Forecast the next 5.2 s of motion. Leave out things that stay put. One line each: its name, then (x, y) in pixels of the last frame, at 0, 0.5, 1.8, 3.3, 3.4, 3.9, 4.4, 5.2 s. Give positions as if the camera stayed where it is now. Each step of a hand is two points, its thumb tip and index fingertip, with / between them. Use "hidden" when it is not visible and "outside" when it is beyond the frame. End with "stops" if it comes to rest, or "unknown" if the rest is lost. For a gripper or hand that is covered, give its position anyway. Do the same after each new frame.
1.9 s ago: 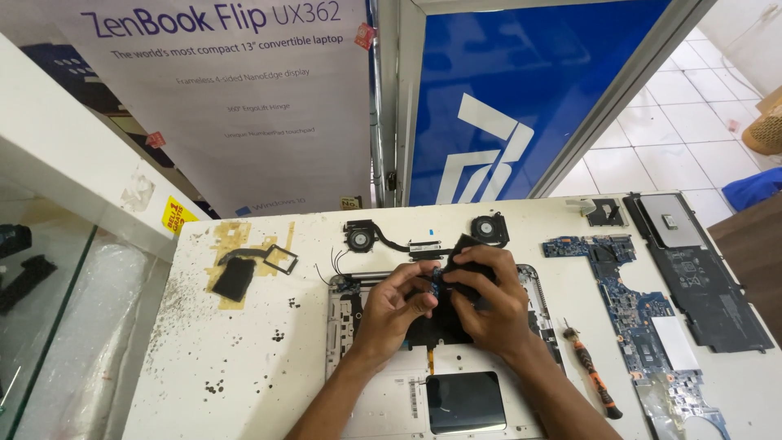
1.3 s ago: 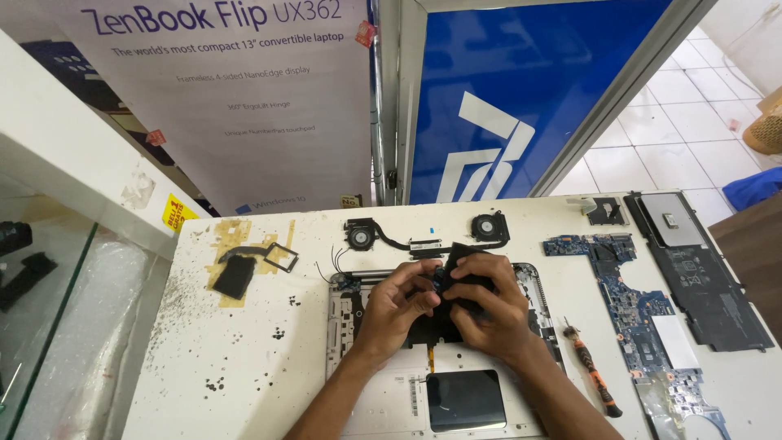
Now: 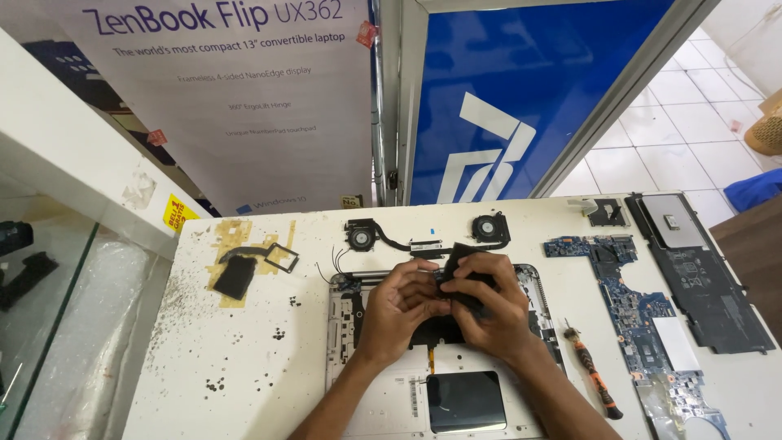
blue-tipped ribbon cable: (437, 279) (432, 278) (429, 278) (429, 276) (428, 276) (429, 277) (427, 273) (423, 270)
left hand: (449, 310)/(437, 269) (443, 304)/(430, 271) (440, 298)/(421, 270) (443, 300)/(427, 260) (443, 299)/(425, 263) (446, 300)/(426, 259) (442, 296)/(421, 257) (439, 292)/(416, 254)
right hand: (454, 293)/(448, 286) (454, 282)/(442, 275) (448, 281)/(444, 273) (450, 284)/(448, 268) (444, 282)/(442, 266) (447, 284)/(443, 276) stops

